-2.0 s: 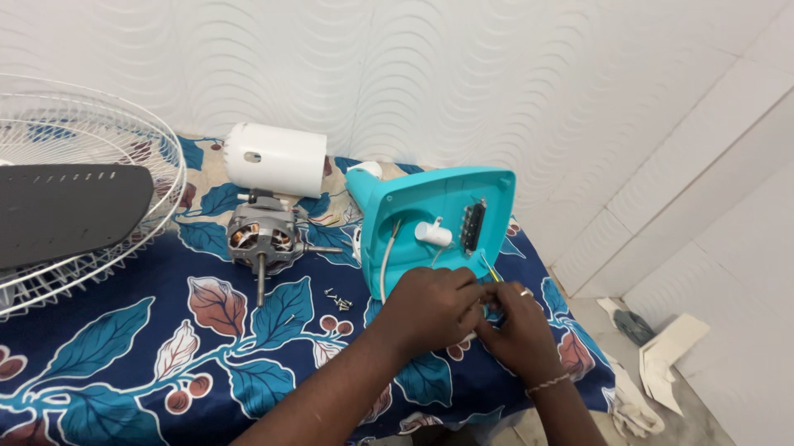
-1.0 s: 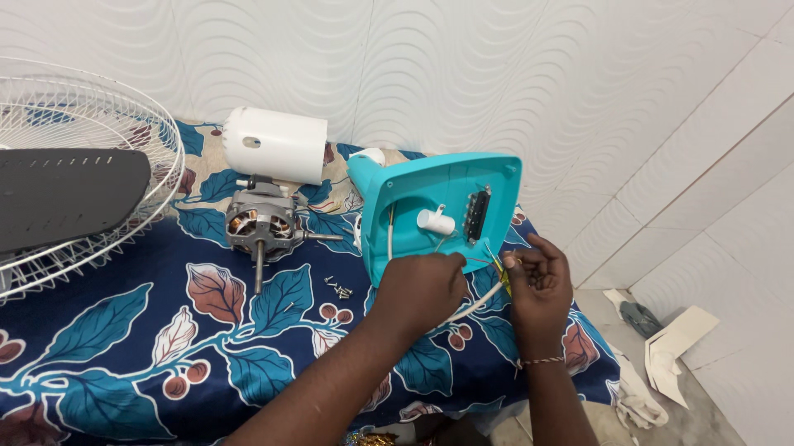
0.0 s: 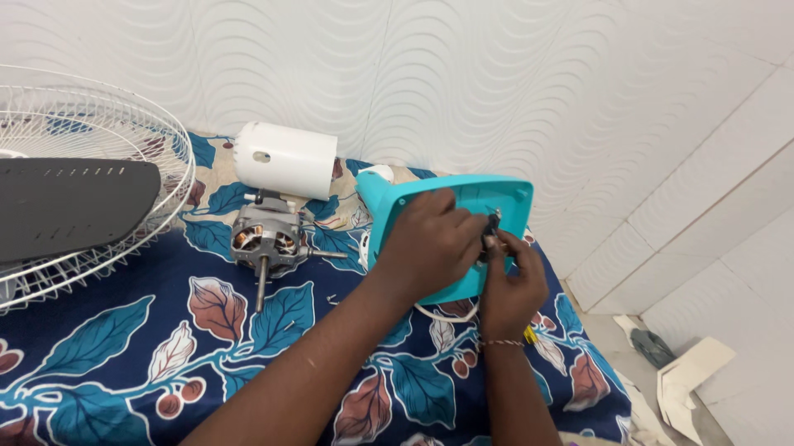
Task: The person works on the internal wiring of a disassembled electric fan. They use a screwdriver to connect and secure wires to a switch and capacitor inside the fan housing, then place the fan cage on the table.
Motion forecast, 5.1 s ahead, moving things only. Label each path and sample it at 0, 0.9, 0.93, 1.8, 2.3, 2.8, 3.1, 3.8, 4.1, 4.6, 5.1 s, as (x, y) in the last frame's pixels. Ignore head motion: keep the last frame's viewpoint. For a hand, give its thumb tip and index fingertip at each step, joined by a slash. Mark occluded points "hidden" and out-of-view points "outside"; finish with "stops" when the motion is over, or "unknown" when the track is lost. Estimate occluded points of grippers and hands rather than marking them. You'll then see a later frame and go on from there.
left hand: (479, 238)/(480, 223) (469, 244)/(477, 231) (469, 244)/(476, 233) (473, 242)/(463, 232) (466, 245)/(464, 228) (467, 243)/(464, 231) (467, 241)/(465, 229) (466, 240)/(466, 228) stops
right hand: (490, 240)/(497, 233) (474, 247)/(481, 242) (474, 247)/(481, 242) (482, 247)/(488, 246) (481, 241)/(487, 238) (479, 241)/(485, 241) (478, 239)/(483, 236) stops

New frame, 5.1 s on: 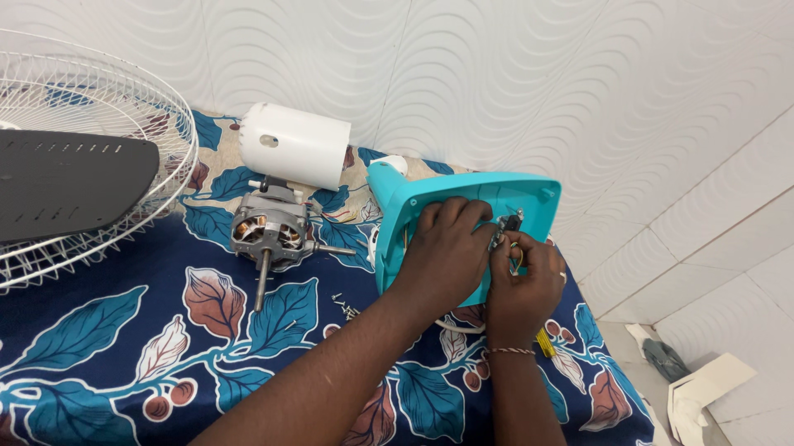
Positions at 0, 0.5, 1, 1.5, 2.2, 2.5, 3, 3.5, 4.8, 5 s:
left hand: (489, 246)/(494, 227) (489, 246)/(495, 227) (495, 245)/(506, 222) (496, 249)/(506, 238) (491, 245)/(500, 230) (493, 243)/(490, 231) (506, 236)/(488, 231) (493, 246)/(490, 235) stops
right hand: (499, 240)/(503, 242) (506, 237)/(510, 238) (521, 243)/(520, 241) (512, 244)/(509, 244) (506, 243)/(505, 245) (494, 246)/(501, 242) (518, 246)/(523, 244) (505, 246)/(513, 247) stops

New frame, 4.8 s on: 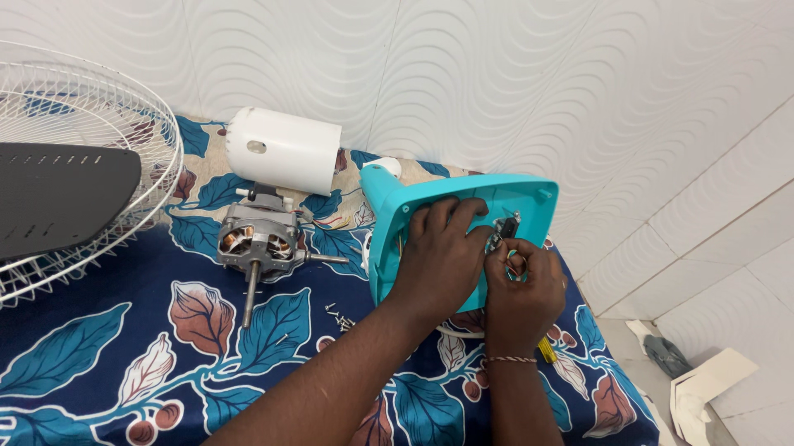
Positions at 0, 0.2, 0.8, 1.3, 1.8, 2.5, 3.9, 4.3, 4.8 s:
left hand: (483, 248)/(486, 233) (485, 246)/(489, 229) (486, 243)/(493, 222) (484, 243)/(490, 218) (488, 242)/(492, 222) (493, 243)/(495, 217) (492, 250)/(498, 240) (478, 250)/(486, 233) (480, 260)/(487, 245)

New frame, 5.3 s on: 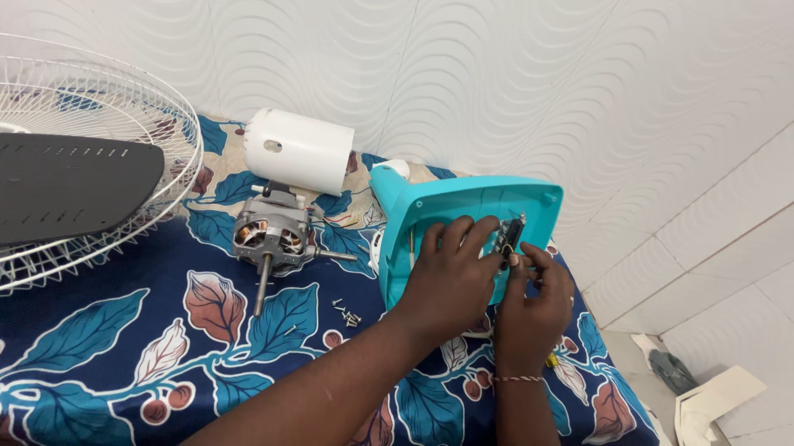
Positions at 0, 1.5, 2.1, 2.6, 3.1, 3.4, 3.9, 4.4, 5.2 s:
teal plastic fan base: (466, 235) (470, 235) (469, 235) (465, 238) (462, 245) (464, 251) (465, 255) (458, 257) (462, 261)
white power cord with wire ends: (473, 333) (471, 338) (471, 336) (467, 337) (440, 333) (443, 339) (446, 345) (429, 313) (431, 319)
left hand: (490, 275)/(495, 262) (488, 276)/(484, 268) (488, 273)/(490, 260) (483, 267)/(494, 250) (380, 333)/(388, 312) (379, 313)/(369, 303) (385, 318)/(368, 281) (386, 324)/(368, 285) (371, 316)/(366, 289)
right hand: (515, 260)/(523, 250) (499, 261)/(507, 255) (506, 267)/(515, 255) (536, 270)/(533, 261) (536, 270)/(531, 263) (533, 268)/(527, 266) (475, 366)/(468, 338) (437, 324)/(442, 313) (445, 312)/(448, 300)

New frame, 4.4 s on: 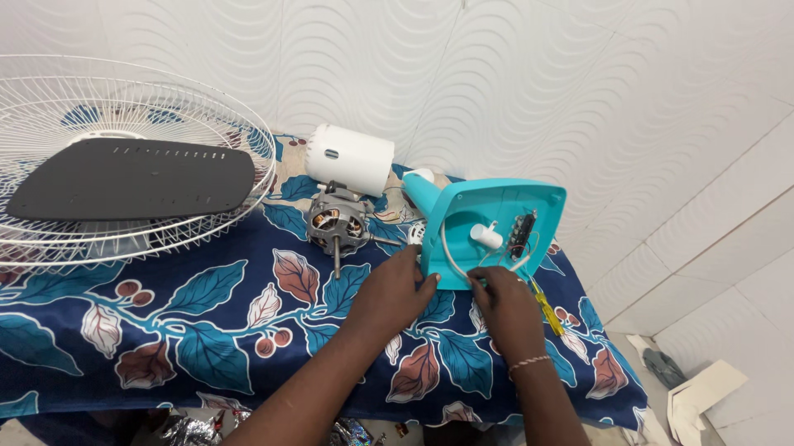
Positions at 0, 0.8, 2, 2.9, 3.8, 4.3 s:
white power cord with wire ends: (464, 275) (466, 279) (466, 284) (469, 283) (451, 258) (449, 254)
left hand: (437, 277)/(420, 252) (429, 268)/(423, 251) (434, 269)/(432, 257) (435, 269)/(433, 257) (501, 265)/(479, 276) (492, 266)/(482, 269)
right hand: (471, 283)/(474, 275) (477, 274)/(479, 264) (488, 273)/(491, 270) (488, 270)/(488, 266) (498, 265)/(499, 260) (505, 260)/(508, 258)

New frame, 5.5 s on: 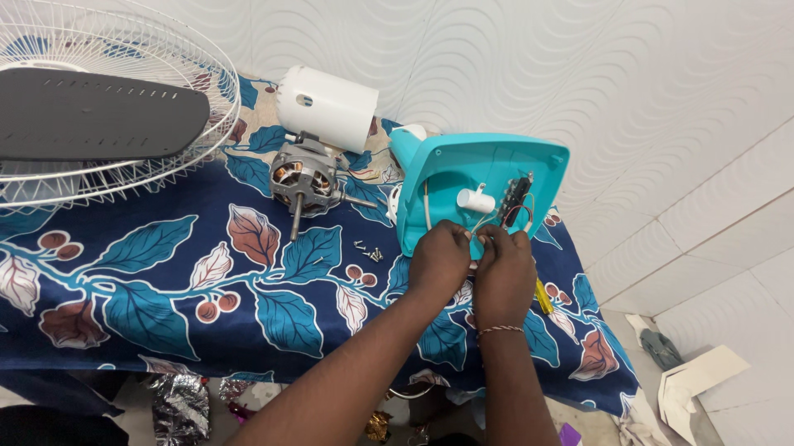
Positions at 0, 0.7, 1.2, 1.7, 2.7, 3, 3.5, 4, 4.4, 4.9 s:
right hand: (485, 237)/(482, 234) (488, 239)/(484, 234) (488, 238)/(484, 230) (484, 239)/(480, 232) (481, 239)/(482, 235) (484, 238)/(483, 233) (479, 240)/(479, 235) (480, 242)/(481, 234) (494, 246)/(491, 233) (499, 246)/(498, 233)

